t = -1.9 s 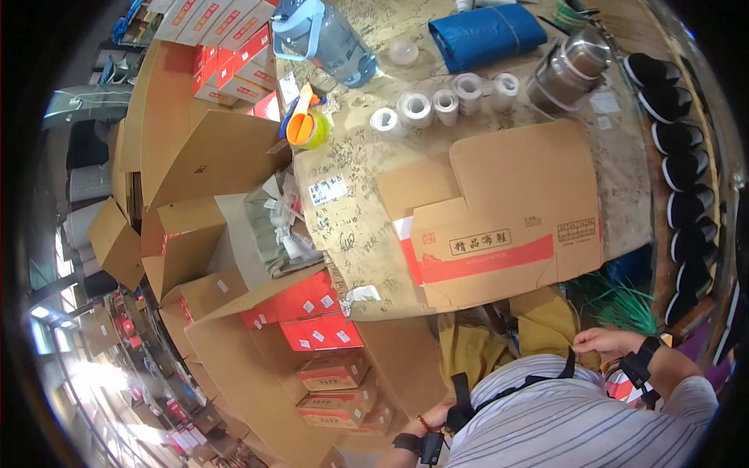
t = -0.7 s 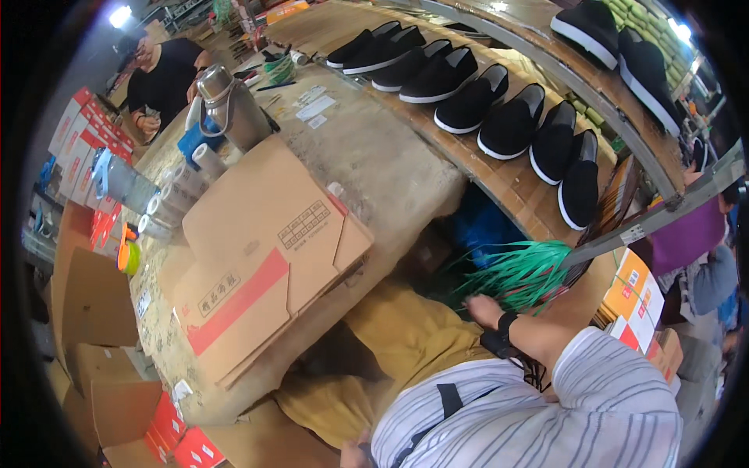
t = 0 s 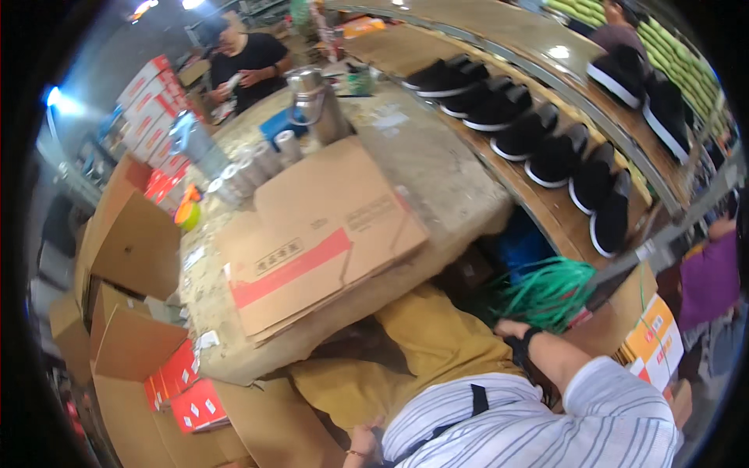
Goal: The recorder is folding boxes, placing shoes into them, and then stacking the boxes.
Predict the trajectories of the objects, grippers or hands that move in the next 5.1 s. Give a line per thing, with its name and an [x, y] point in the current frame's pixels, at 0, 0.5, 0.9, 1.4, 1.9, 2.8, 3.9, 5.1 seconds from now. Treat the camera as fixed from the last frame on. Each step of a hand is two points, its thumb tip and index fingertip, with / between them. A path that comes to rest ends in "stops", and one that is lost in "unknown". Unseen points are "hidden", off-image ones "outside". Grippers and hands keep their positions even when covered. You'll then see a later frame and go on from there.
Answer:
brown shoe box with red stripe: [316, 234] [316, 234] [310, 234] [316, 238] [299, 242] stops
white label roll: [224, 193] [224, 193] [224, 193] [224, 193] [224, 193] [213, 270] [222, 307] [227, 189]
left hand: [390, 411]/[392, 420] [278, 338]/[262, 332] [263, 309]/[249, 302] [252, 320]/[243, 307] [226, 305]/[215, 295] [200, 296]/[198, 282] [188, 368]/[184, 369] [261, 370]/[243, 355]
right hand: [508, 326]/[506, 327] [472, 223]/[466, 212] [423, 193]/[416, 186] [440, 194]/[434, 188] [293, 205]/[291, 203] [225, 256]/[224, 254] [229, 301]/[231, 300] [232, 191]/[232, 186]

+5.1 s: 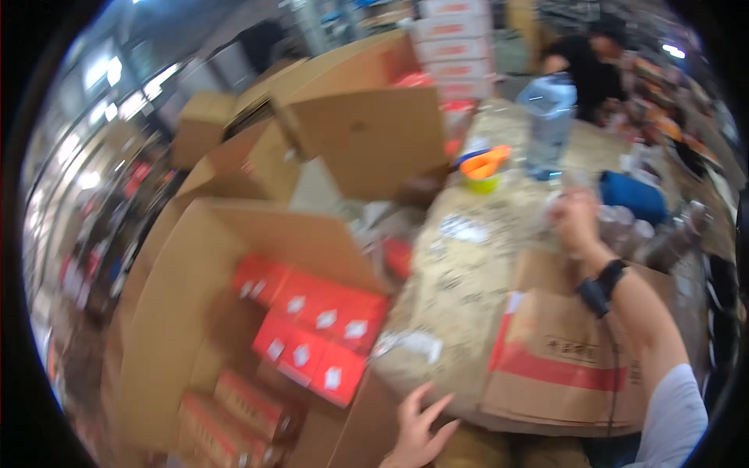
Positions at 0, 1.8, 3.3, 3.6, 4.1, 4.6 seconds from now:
brown shoe box with red stripe: [573, 345] [596, 345] [621, 332] [621, 343] [639, 353] [617, 356]
left hand: [452, 423]/[447, 396] [486, 409]/[484, 377] [579, 332]/[577, 263] [581, 334]/[571, 273] [613, 337]/[612, 298] [608, 371]/[612, 335]
right hand: [552, 213]/[557, 209] [631, 410]/[659, 375] [679, 353]/[673, 343] [684, 327]/[697, 295] [694, 353]/[707, 321] unknown

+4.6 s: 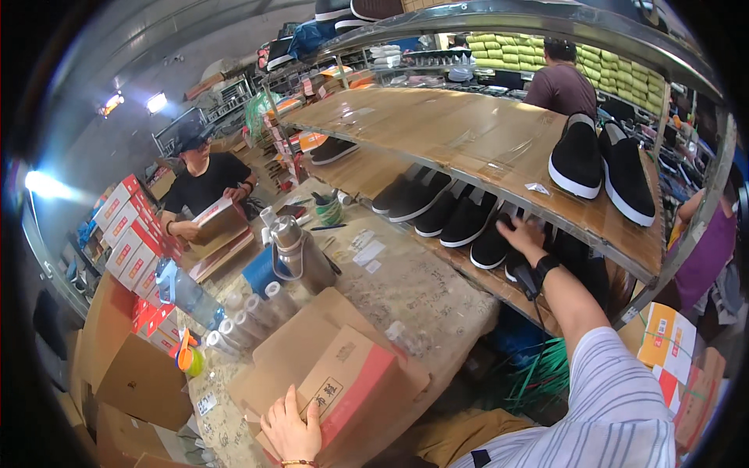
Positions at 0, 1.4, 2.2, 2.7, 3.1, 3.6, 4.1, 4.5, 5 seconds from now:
brown shoe box with red stripe: [334, 380] [281, 411] [314, 387] [307, 387] [336, 391] outside hidden hidden hidden
pair of black slip-on shoes: [506, 243] [262, 398] hidden hidden hidden hidden hidden hidden hidden
left hand: [314, 407]/[291, 388] [325, 420]/[329, 408] [263, 430]/[260, 417] [328, 424]/[285, 381] [298, 429]/[251, 428] unknown
right hand: [500, 224]/[517, 215] [321, 363]/[316, 356] [357, 311]/[345, 290] [372, 369]/[319, 346] [389, 295]/[369, 297] [318, 375]/[303, 365] [323, 411]/[306, 403] [328, 408]/[310, 398] [363, 392]/[351, 369]

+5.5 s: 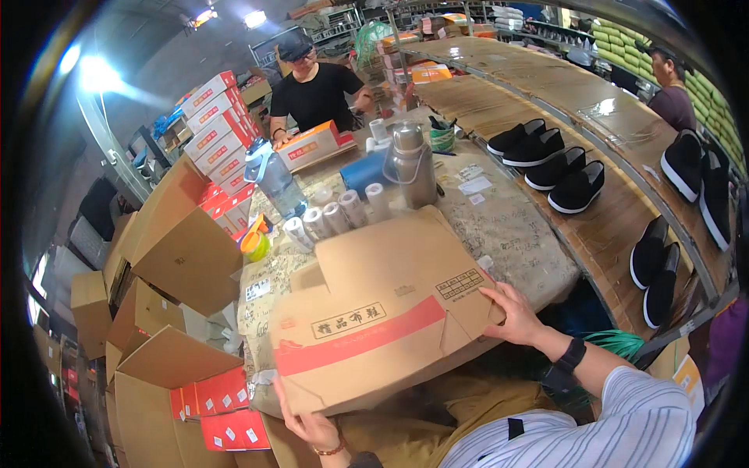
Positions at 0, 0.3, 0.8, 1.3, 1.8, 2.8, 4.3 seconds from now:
brown shoe box with red stripe: [380, 310] [388, 312] [426, 310] [393, 279] [391, 269] [422, 278] [361, 293]
pair of black slip-on shoes: hidden hidden hidden [625, 225] [625, 225] [625, 225] [511, 268]
left hand: [302, 404]/[282, 378] [347, 403]/[267, 378] [347, 365]/[322, 334] [279, 312]/[297, 303] [283, 276]/[301, 280] [356, 297]/[335, 267] [455, 316]/[427, 280]
right hand: [479, 337]/[486, 289] [517, 310]/[512, 262] [531, 287]/[520, 265] [469, 216]/[465, 183] [410, 255]/[399, 241] [451, 240]/[458, 199] [533, 266]/[514, 266]

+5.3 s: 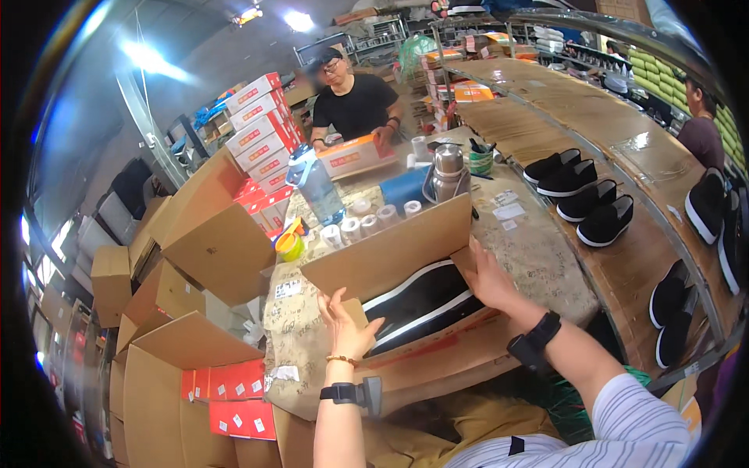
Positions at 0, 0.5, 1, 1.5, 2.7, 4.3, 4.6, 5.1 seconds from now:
brown shoe box with red stripe: [398, 281] [406, 308] [405, 308] [398, 339] [225, 371] stops
white label roll: [352, 230] [352, 230] [352, 230] [352, 230] [352, 230] [382, 352] [383, 356] [377, 348]
white label backing paper: hidden hidden hidden hidden hidden hidden [402, 392] [390, 383]
left hand: [369, 322]/[337, 292] [336, 334]/[341, 322] [405, 345]/[389, 294] [351, 359]/[330, 332] [245, 370]/[218, 369] [378, 361]/[363, 349] [365, 366]/[367, 354] [351, 366]/[348, 366]
right hand: [466, 273]/[476, 241] [471, 259]/[471, 218] [477, 310]/[438, 268] [498, 277]/[473, 281] [412, 324]/[408, 308] [397, 348]/[395, 343] [400, 370]/[400, 359] [389, 354]/[390, 351]

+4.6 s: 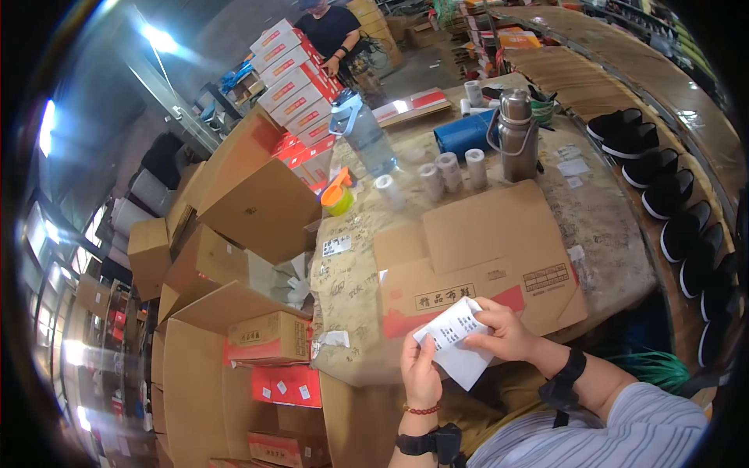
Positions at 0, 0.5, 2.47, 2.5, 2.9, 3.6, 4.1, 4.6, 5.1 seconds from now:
white label roll: [451, 328] [442, 316] [448, 297] [449, 294] [464, 308] [400, 187] [409, 183] stops
white label backing paper: [466, 366] [451, 353] hidden hidden [451, 277] [495, 294] [493, 268] [294, 279] hidden
left hand: [428, 336]/[429, 322] [411, 335]/[408, 335] [394, 316]/[381, 296] [420, 317]/[409, 296] [450, 287]/[450, 285] [404, 199]/[400, 191] [484, 288]/[480, 278] [301, 282]/[301, 282] [326, 274]/[310, 269]
right hand: [466, 342]/[466, 329] [453, 321]/[453, 318] [464, 313]/[454, 297] [463, 312]/[452, 290] [467, 296]/[473, 288] [492, 276]/[493, 268] [494, 256]/[503, 234] [482, 286]/[483, 270] [485, 283]/[485, 270]

